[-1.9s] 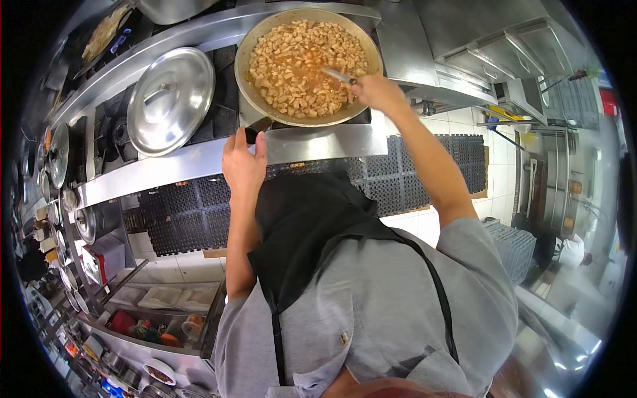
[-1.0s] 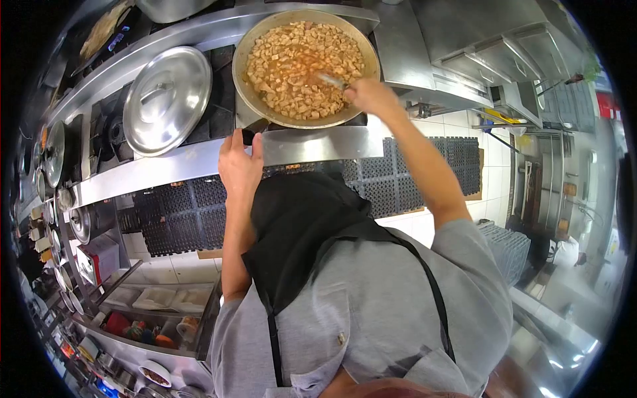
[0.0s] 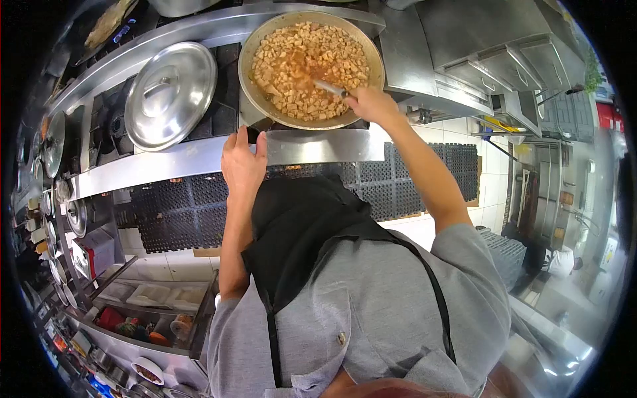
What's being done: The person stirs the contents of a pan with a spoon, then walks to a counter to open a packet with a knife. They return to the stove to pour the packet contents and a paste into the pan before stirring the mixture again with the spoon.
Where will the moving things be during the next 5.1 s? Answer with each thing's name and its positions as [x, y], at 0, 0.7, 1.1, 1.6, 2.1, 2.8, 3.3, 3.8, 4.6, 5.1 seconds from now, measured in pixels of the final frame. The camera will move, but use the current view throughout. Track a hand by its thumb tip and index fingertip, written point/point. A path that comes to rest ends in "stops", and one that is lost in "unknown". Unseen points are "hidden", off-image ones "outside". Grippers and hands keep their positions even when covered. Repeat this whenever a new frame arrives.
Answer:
long metal spoon with black handle: [329, 88] [367, 89] [351, 96] [361, 88] [376, 41] [357, 68] [351, 50] [363, 82] [375, 60] [356, 85]
right hand: [352, 99]/[359, 100] [393, 97]/[397, 93] [378, 100]/[381, 99] [396, 97]/[402, 92] [410, 67]/[410, 61] [398, 99]/[400, 93] [379, 61]/[381, 56] [406, 103]/[405, 94] [416, 91]/[417, 81] [373, 102]/[376, 101]

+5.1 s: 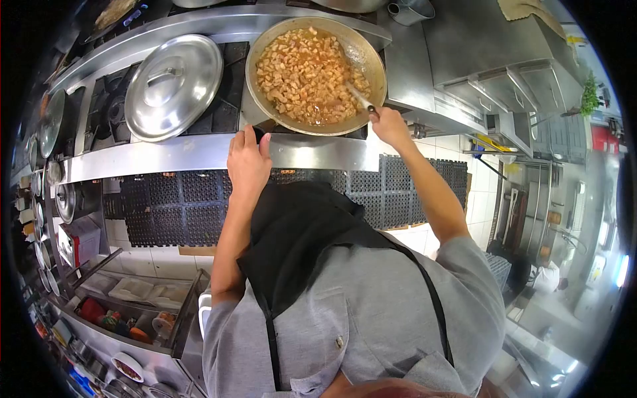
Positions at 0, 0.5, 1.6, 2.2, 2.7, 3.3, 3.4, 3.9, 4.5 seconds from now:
long metal spoon with black handle: [358, 96] [364, 99] [379, 90] [353, 66] [364, 95] [372, 119] [373, 115] [334, 114] [341, 110]
right hand: [373, 113]/[377, 113] [397, 126]/[399, 115] [413, 105]/[410, 94] [377, 83]/[379, 78] [392, 116]/[390, 105] [414, 140]/[413, 128] [410, 138]/[411, 128] [355, 128]/[359, 128] [363, 121]/[368, 120]

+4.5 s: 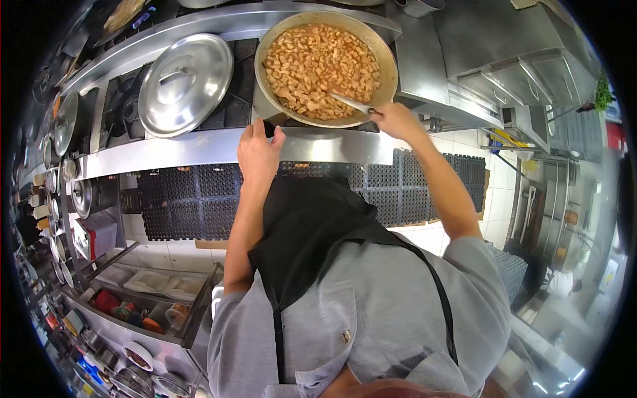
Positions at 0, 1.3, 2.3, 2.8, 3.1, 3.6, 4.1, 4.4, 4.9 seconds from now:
long metal spoon with black handle: [351, 102] [390, 52] [371, 42] [377, 73] [378, 75] [344, 86] [351, 90] [367, 74] [371, 77]
right hand: [373, 113]/[379, 112] [421, 75]/[420, 70] [400, 59]/[400, 52] [418, 91]/[414, 80] [431, 92]/[428, 82] [373, 107]/[376, 104] [377, 102]/[382, 102] [386, 91]/[389, 89] [391, 94]/[397, 93]

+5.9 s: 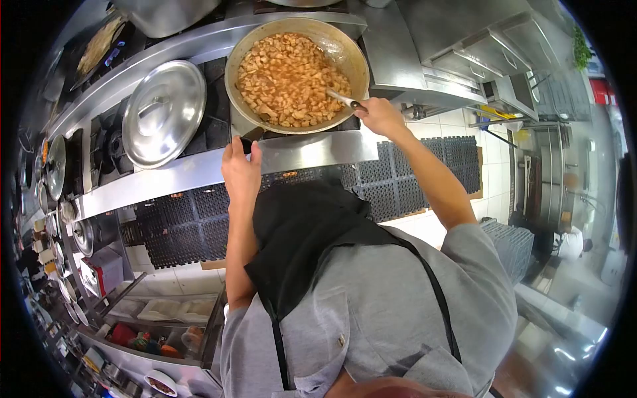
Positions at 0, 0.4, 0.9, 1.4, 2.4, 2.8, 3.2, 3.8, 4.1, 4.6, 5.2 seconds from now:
long metal spoon with black handle: [340, 98] [340, 64] [311, 31] [351, 58] [332, 78] [314, 103] [350, 56] [355, 87] [328, 103] [336, 101] [357, 46]
right hand: [360, 109]/[364, 107] [390, 85]/[391, 73] [341, 25]/[327, 19] [408, 48]/[381, 45] [367, 104]/[363, 91] [339, 114]/[338, 118] [379, 86]/[377, 77] [386, 106]/[386, 100] [350, 112]/[355, 110] [360, 106]/[364, 103] [391, 73]/[391, 67]

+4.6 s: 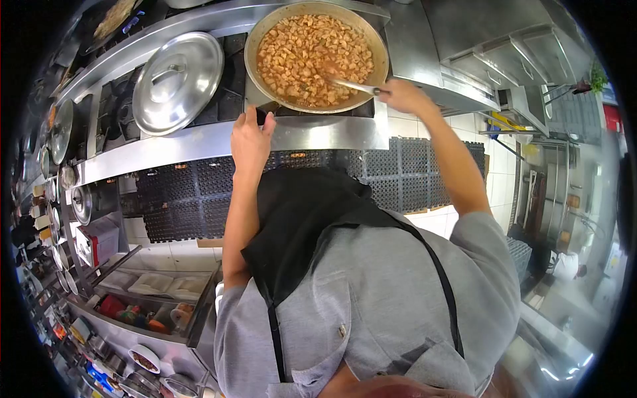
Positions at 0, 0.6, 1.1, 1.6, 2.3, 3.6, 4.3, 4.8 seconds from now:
long metal spoon with black handle: [353, 86] [380, 34] [390, 51] [388, 43] [355, 56] [357, 79] [396, 104] [409, 121]
left hand: [268, 113]/[254, 104] [269, 112]/[254, 104] [268, 112]/[256, 105] [270, 113]/[255, 110] [271, 113]/[256, 106] [91, 149]/[75, 102] unknown
right hand: [377, 93]/[381, 91] [411, 63]/[412, 58] [412, 85]/[418, 78] [415, 74]/[417, 64] [408, 76]/[390, 58] [375, 113]/[374, 104] [404, 143]/[402, 136] [415, 161]/[414, 155]

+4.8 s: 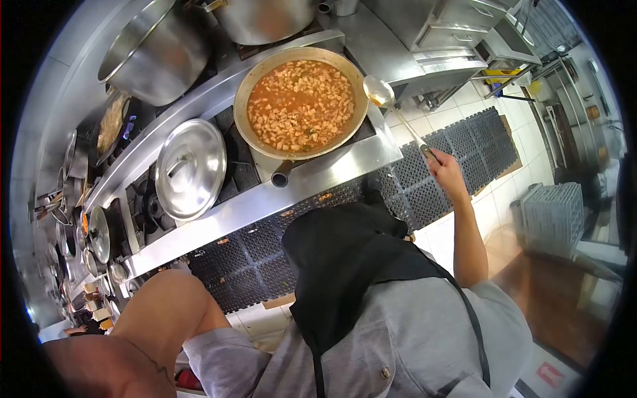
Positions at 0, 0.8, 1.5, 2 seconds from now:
long metal spoon with black handle: [405, 122] [334, 117] [354, 96] [338, 117]
right hand: [427, 157]/[424, 152] [359, 117]/[361, 115] [376, 94]/[376, 93] [362, 121]/[361, 110]

